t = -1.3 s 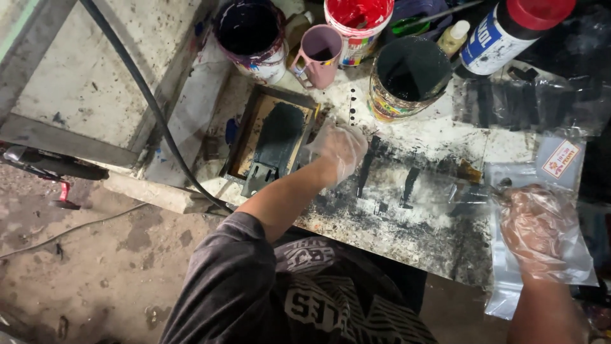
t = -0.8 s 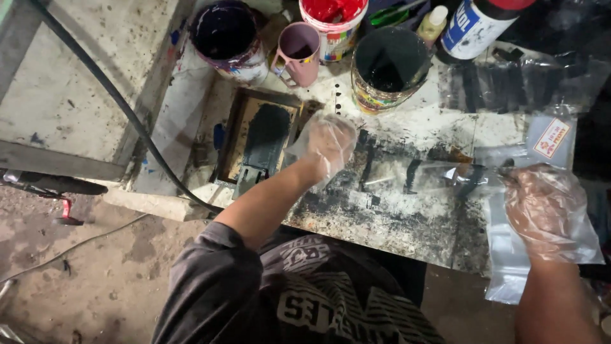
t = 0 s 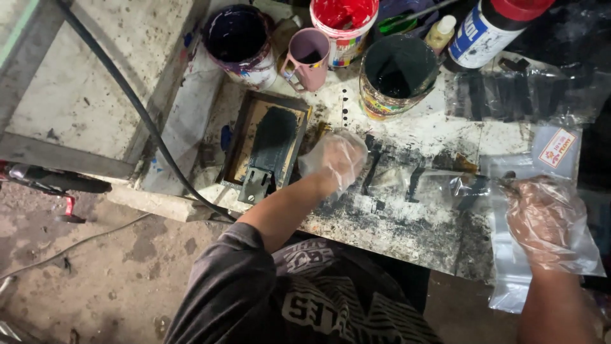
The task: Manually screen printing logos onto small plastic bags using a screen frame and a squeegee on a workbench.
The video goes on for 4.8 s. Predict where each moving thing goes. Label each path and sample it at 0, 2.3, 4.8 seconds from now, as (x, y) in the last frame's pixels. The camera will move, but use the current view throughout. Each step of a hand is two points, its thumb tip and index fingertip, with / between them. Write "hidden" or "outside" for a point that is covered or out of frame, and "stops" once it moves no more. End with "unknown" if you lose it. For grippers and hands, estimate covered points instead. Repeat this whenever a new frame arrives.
plastic bag strip with black ink marks: (432, 183) (523, 133) (531, 84)
left hand: (335, 134)/(339, 133) (422, 122)/(431, 101) (491, 154)/(488, 156)
right hand: (557, 198)/(543, 196) outside (527, 259)/(526, 249)

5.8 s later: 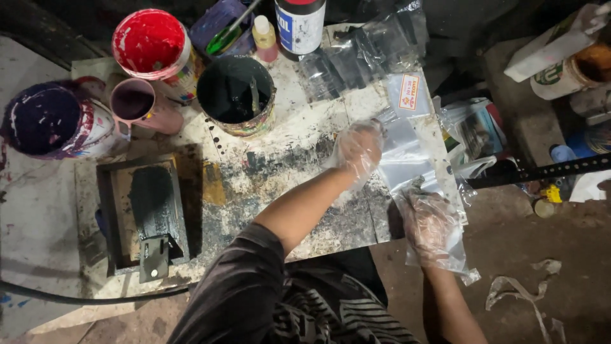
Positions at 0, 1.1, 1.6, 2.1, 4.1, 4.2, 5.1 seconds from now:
clear plastic sheet: (407, 162) (406, 166) (406, 164) (406, 160) (400, 160) (398, 159) (380, 143)
left hand: (381, 133)/(384, 139) (371, 144)/(375, 148) (391, 131)/(386, 131) (393, 136)/(394, 140) (367, 135)/(368, 124) (372, 133)/(371, 126) (367, 122)/(365, 111)
right hand: (422, 202)/(401, 195) (433, 202)/(411, 192) (432, 200)/(406, 195) (431, 175)/(424, 161) (420, 191)/(420, 180) (428, 187)/(414, 181) (374, 171)/(385, 169)

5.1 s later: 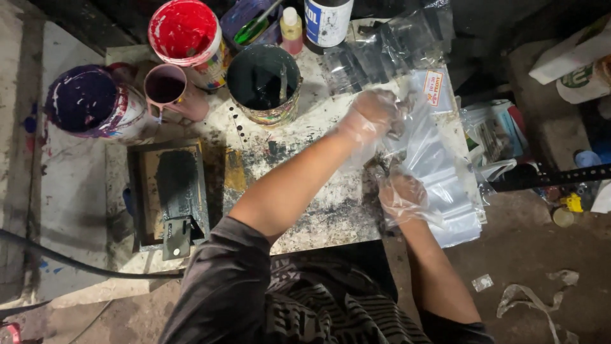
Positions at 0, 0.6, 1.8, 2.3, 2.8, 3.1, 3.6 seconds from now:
clear plastic sheet: (406, 139) (316, 161) (245, 169) (248, 167) (237, 171) (227, 177) (229, 177)
left hand: (397, 116)/(396, 105) (267, 148)/(264, 152) (214, 173)/(205, 176) (219, 181)/(219, 176) (220, 178)/(217, 173) (211, 180)/(213, 173) (217, 185)/(213, 182)
right hand: (395, 168)/(407, 166) (412, 176)/(408, 168) (426, 209)/(420, 208) (397, 170)/(411, 162) (435, 180)/(431, 176) (396, 175)/(379, 162) (395, 203)/(398, 185)

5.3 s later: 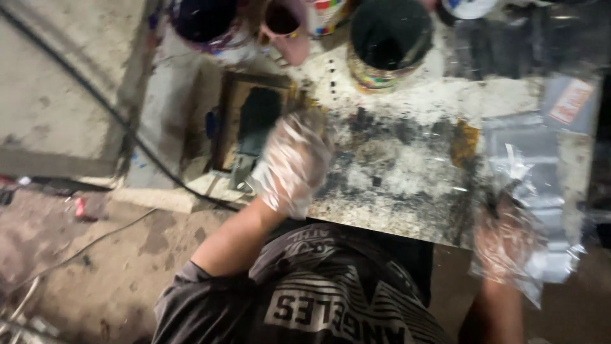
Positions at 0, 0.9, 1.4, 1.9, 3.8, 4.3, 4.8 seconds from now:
left hand: (330, 126)/(319, 119) (298, 181)/(345, 149) (300, 181)/(348, 156) (346, 154)/(365, 140) (311, 170)/(370, 140) (310, 141)/(337, 134) (296, 148)/(314, 144)
right hand: (487, 204)/(488, 190) (534, 192)/(543, 198) (597, 230)/outside (501, 180)/(534, 175) outside (537, 192)/(549, 189) (416, 192)/(431, 182)

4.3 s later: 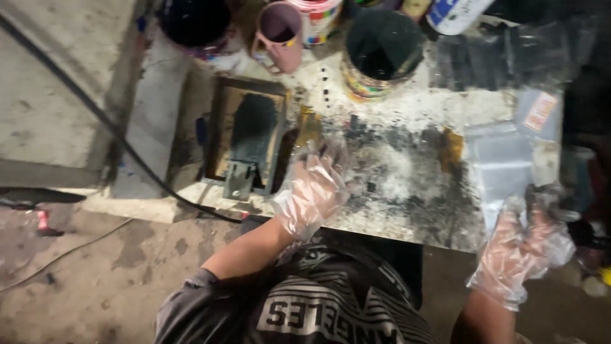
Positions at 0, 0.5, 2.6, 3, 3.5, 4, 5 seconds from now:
wooden screen printing frame: (247, 134) (247, 134) (269, 136) (353, 161) (400, 166) (414, 160) (427, 162)
left hand: (309, 149)/(338, 143) (293, 157)/(312, 153) (229, 141)/(227, 152) (302, 155)/(290, 147) (345, 155)/(339, 158) (368, 149)/(357, 150) (368, 170)/(376, 170)
right hand: (522, 198)/(532, 195) (408, 199)/(423, 190) (401, 186)/(417, 169) (431, 196)/(431, 187) (466, 215)/(435, 204) (468, 206)/(446, 203) (477, 210)/(452, 202)

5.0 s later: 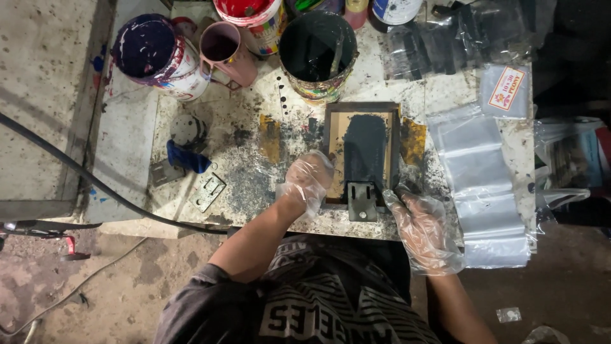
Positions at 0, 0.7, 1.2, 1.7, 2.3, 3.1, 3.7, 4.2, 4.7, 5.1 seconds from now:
black ink bucket: (317, 55) (317, 55) (317, 55) (338, 55) (334, 54) (328, 72) (340, 52) (293, 53) stops
ink-covered stirring stick: (337, 57) hidden hidden hidden (342, 70) (375, 88) (375, 100) (389, 167) (402, 172) (397, 155)
left hand: (305, 171)/(312, 170) (239, 157)/(241, 157) (228, 158)/(242, 144) (309, 72)/(307, 80) (319, 77)/(317, 83) (314, 100)/(311, 104) (320, 69)/(320, 80) (228, 102)/(246, 79) (253, 174)/(250, 155) (251, 179)/(246, 163)
right hand: (417, 200)/(385, 194) (395, 205)/(391, 200) (403, 210)/(403, 191) (381, 72)/(365, 74) (338, 73)/(348, 69) (407, 92)/(424, 90) (450, 144)/(420, 132) (446, 194)/(428, 189) (432, 190)/(444, 190) (425, 166)/(432, 169)

